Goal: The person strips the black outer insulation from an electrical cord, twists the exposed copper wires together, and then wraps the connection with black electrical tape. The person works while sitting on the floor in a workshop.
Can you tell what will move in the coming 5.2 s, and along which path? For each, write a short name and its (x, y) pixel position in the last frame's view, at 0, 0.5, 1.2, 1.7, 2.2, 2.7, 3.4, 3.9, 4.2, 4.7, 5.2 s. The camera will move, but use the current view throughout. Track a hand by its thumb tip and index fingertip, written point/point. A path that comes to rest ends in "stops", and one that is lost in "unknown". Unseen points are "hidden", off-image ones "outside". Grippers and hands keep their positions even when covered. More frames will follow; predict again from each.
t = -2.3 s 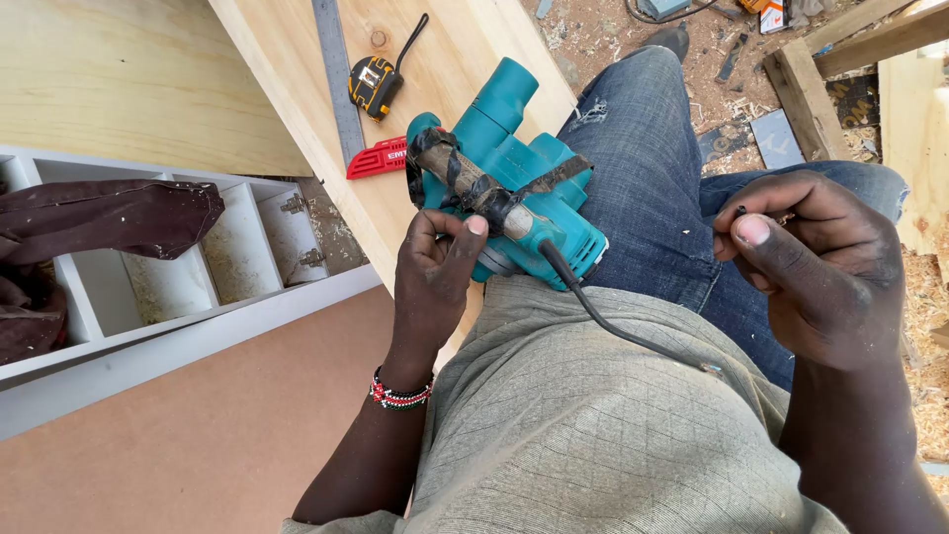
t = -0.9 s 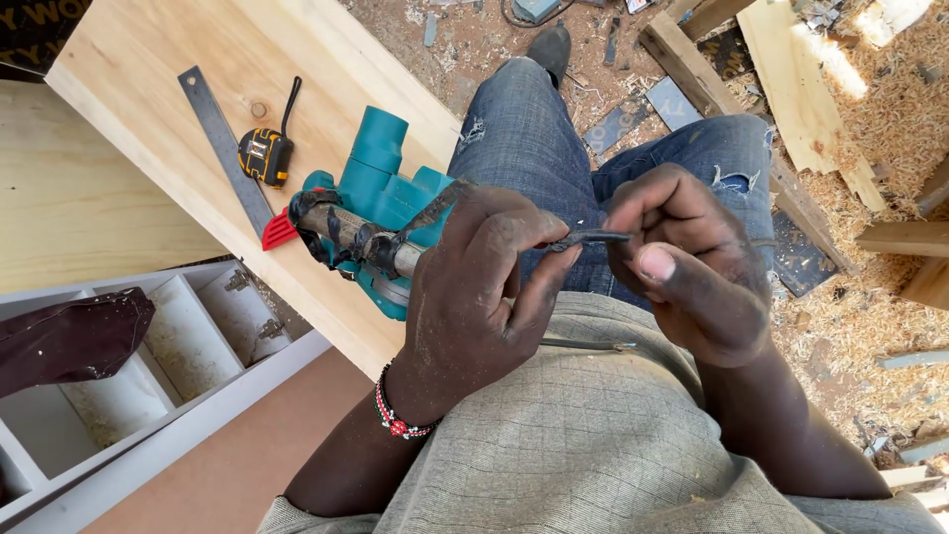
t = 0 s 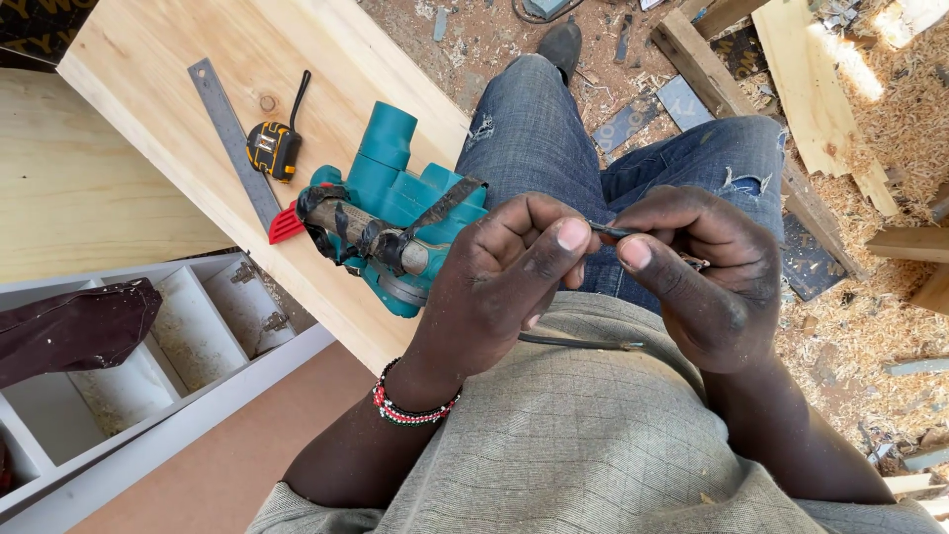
black electrical cord with exposed copper wires: (667, 249) (680, 250) (673, 251) (668, 253) (670, 256) (691, 253) (635, 226) (635, 247) (647, 245) (655, 259) (647, 232)
short scrap of black tape: (601, 228) (601, 223) (595, 221) (594, 230) (601, 237) (616, 232) (610, 228) (610, 247) (618, 251) (604, 244) (624, 238)
long strip of black tape: hidden hidden hidden hidden hidden hidden hidden hidden hidden (649, 257) (685, 218)
left hand: (576, 229)/(588, 249) (588, 232)/(593, 237) (576, 240)/(587, 238) (568, 225)/(570, 241) (582, 237)/(572, 252) (605, 247)/(590, 255) (618, 267)/(590, 225) (620, 265)/(590, 258) (616, 255)/(592, 270) (607, 257)/(581, 265) (625, 268)/(590, 274)
right hand: (624, 248)/(619, 237) (637, 251)/(619, 247) (630, 244)/(623, 233) (623, 255)/(611, 242) (613, 247)/(620, 246) (643, 233)/(650, 239) (651, 225)/(646, 241) (655, 225)/(648, 251) (659, 204)/(643, 241) (619, 270)/(639, 224) (671, 221)/(655, 223)

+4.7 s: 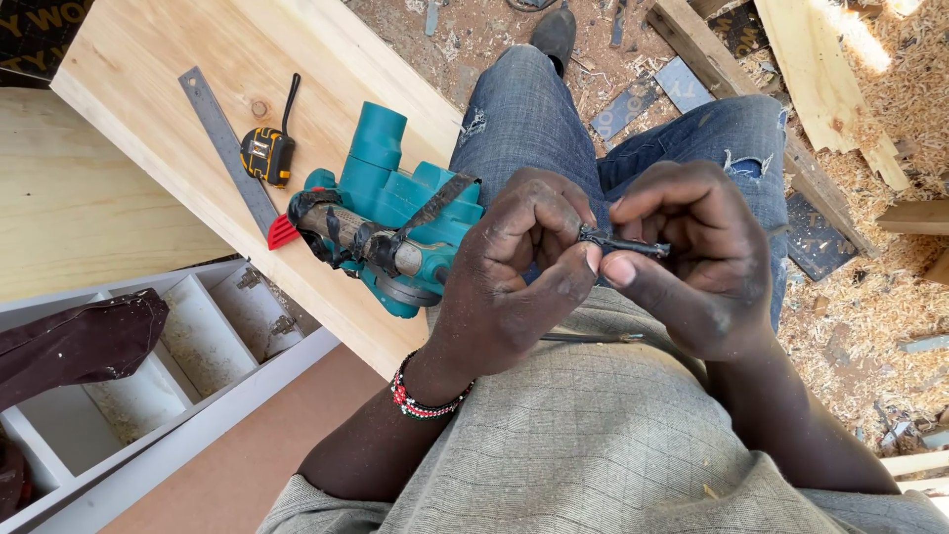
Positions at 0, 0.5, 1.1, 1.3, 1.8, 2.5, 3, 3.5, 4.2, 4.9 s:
black electrical cord with exposed copper wires: (647, 249) (637, 222) (718, 199) (689, 209) (641, 235) (631, 243) (627, 241) (624, 243) (619, 245) (607, 264)
short scrap of black tape: (593, 236) (613, 230) (594, 232) (520, 235) (249, 209) (281, 208) (299, 208) (301, 211) (301, 211) hidden
long strip of black tape: (641, 248) (676, 205) (721, 152) (679, 174) (619, 204) (607, 212) (602, 210) (598, 212) (600, 215) (589, 249)
left hand: (594, 250)/(569, 260) (612, 261)/(578, 268) (587, 258)/(560, 263) (510, 245)/(480, 268) (231, 218)/(223, 200) (296, 222)/(304, 207) (292, 250)/(300, 219) (327, 259)/(305, 228) (290, 259)/(283, 229) (582, 254)/(583, 235)
right hand: (610, 263)/(629, 214) (660, 210)/(646, 212) (762, 136)/(700, 184) (711, 156)/(681, 197) (644, 185)/(632, 215) (629, 193)/(622, 226) (621, 191)/(617, 222) (619, 193)/(616, 223) (620, 192)/(602, 226) (625, 232)/(606, 282)

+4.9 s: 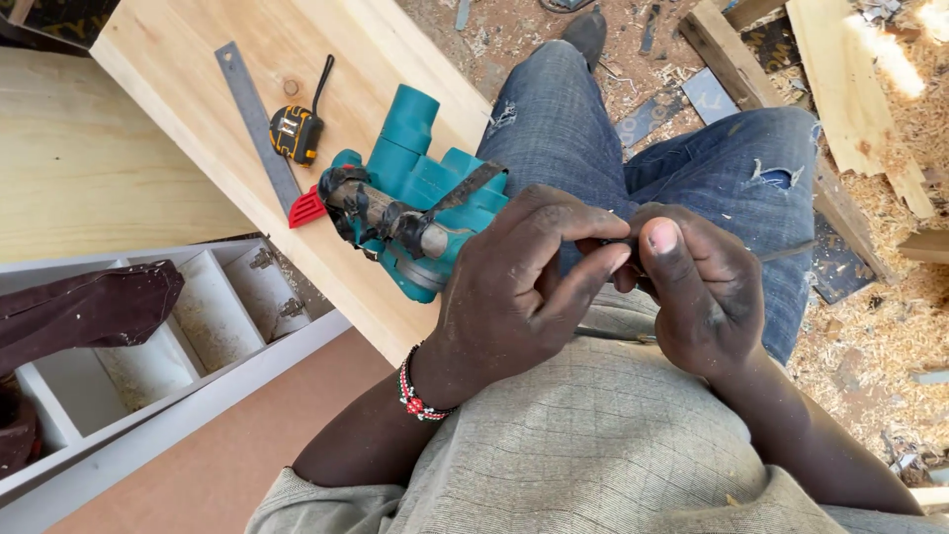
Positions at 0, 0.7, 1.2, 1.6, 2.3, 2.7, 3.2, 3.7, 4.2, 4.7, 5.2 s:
black electrical cord with exposed copper wires: (635, 260) (683, 243) (682, 248) (687, 251) (684, 259) (680, 258) (691, 248) (675, 268) (669, 238) (674, 270) (670, 290)
long strip of black tape: (620, 242) (617, 230) (634, 233) (634, 236) (629, 238) (625, 242) (629, 237) (612, 246) (634, 232) (625, 255) (622, 274)
left hand: (615, 245)/(617, 226) (606, 235)/(616, 199) (600, 228)/(628, 207) (608, 229)/(621, 215) (606, 228)/(612, 228) (606, 228)/(602, 231) (616, 234)/(614, 226) (594, 223)/(587, 222) (617, 239)/(614, 220) (611, 237)/(599, 229) (605, 240)/(591, 226)
right hand: (657, 227)/(631, 279) (646, 243)/(632, 243) (660, 234)/(643, 279) (651, 244)/(641, 267) (638, 247)/(635, 252) (631, 258)/(633, 247) (643, 236)/(631, 267) (625, 263)/(618, 253) (639, 245)/(640, 266) (631, 284)/(630, 282) (623, 307)/(635, 308)

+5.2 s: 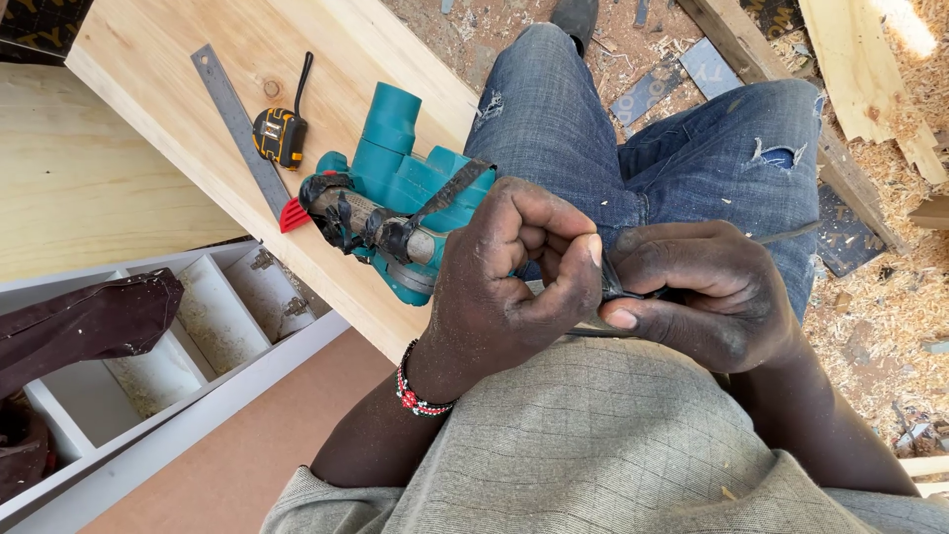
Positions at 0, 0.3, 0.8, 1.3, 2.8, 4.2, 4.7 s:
black electrical cord with exposed copper wires: (660, 294) (653, 292) (674, 239) (660, 258) (644, 249) (635, 225) (645, 207)
long strip of black tape: (609, 279) (608, 265) (623, 239) (607, 240) (597, 223) (584, 219) (577, 203)
left hand: (591, 244)/(575, 230) (591, 225)/(575, 215) (608, 255)/(599, 232) (564, 213)/(557, 205) (543, 203)/(548, 190) (532, 204)/(533, 194) (501, 197)/(502, 193)
right hand: (611, 314)/(625, 313) (619, 306)/(605, 292) (634, 247)/(640, 261) (618, 272)/(614, 267) (650, 265)/(601, 239) (614, 240)/(626, 211) (661, 197)/(642, 196)

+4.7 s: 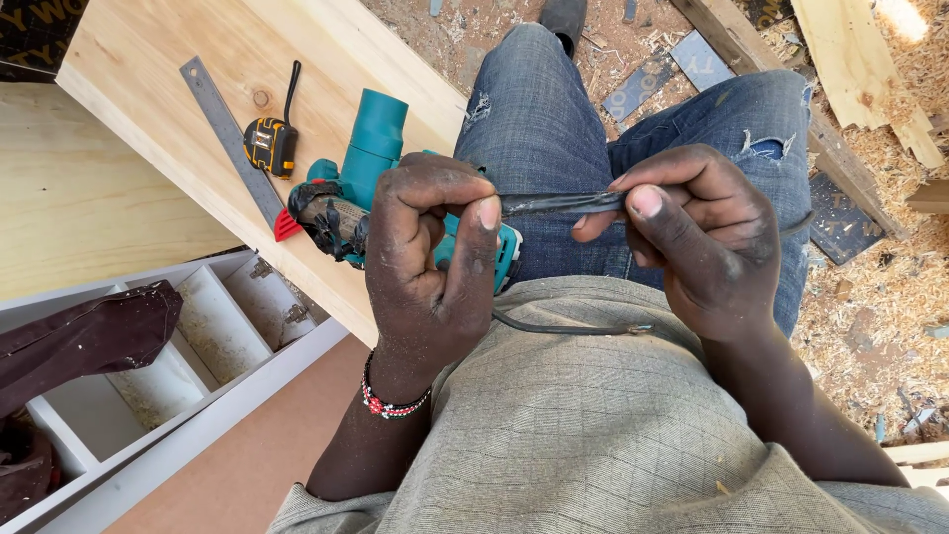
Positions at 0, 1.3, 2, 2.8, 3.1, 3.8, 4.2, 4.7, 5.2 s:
black electrical cord with exposed copper wires: (627, 205) (647, 213) (644, 223) (673, 224) (675, 229) (686, 192) (668, 221) (695, 209) (702, 215)
long strip of black tape: (558, 203) (558, 197) (552, 210) (580, 196) (585, 196) (589, 199) (584, 197) (599, 188) (604, 196)
left hand: (478, 201)/(481, 196) (475, 190)/(465, 181) (478, 199)/(470, 193) (479, 195)/(474, 191) (472, 203)/(467, 198) (488, 215)/(486, 206) (476, 212)/(473, 211) (473, 210)/(470, 206) (469, 218)/(471, 213)
right hand: (642, 194)/(624, 193) (656, 228)/(667, 195) (587, 241)/(638, 207) (692, 191)/(681, 198) (710, 167)/(693, 197) (665, 209)/(675, 193) (697, 163)/(682, 189) (743, 142)/(699, 187) (752, 146)/(700, 200)

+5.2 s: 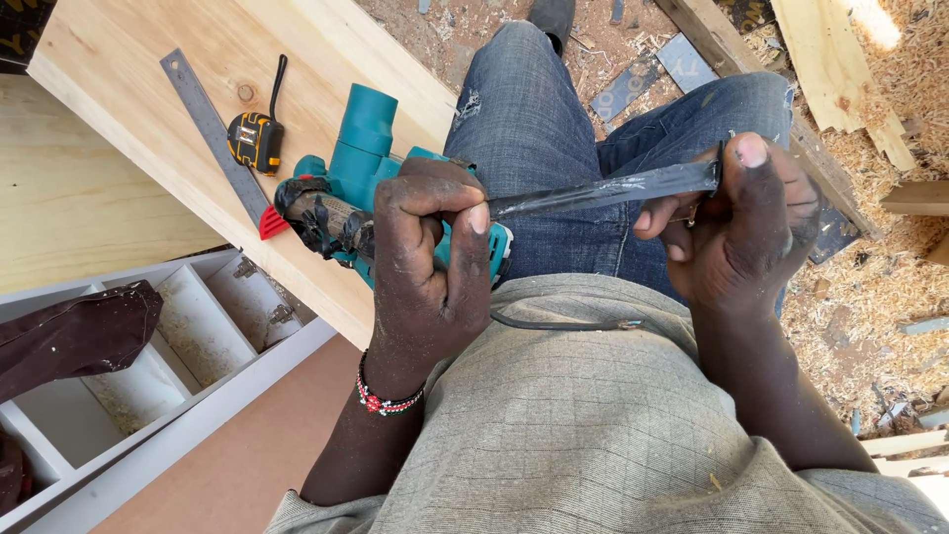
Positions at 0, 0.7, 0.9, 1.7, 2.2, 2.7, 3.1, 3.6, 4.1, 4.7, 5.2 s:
black electrical cord with exposed copper wires: (697, 211) (685, 173) (684, 166) (693, 183) (670, 189) (662, 191) (644, 206) (622, 227) (622, 241) (623, 246) (631, 218)
long strip of black tape: (602, 191) (574, 206) (566, 193) (562, 206) (524, 194) (414, 201) (589, 159) (535, 204) (504, 209) (502, 203) (506, 194)
left hand: (468, 212)/(469, 207) (462, 212)/(463, 207) (435, 201)/(431, 197) (440, 205)/(437, 201) (380, 188)/(372, 188) (378, 198)/(362, 194) (558, 203)/(565, 192) (481, 163)/(478, 143) (397, 152)/(389, 121) (371, 138)/(352, 125) (408, 150)/(394, 133)
right hand: (747, 142)/(695, 196) (672, 186)/(692, 194) (696, 174)/(683, 197) (659, 209)/(669, 205) (665, 203)/(623, 179) (623, 202)/(608, 179) (560, 215)/(636, 127) (565, 259)/(574, 251) (595, 265)/(605, 251) (615, 246)/(611, 240) (602, 231)/(617, 213)

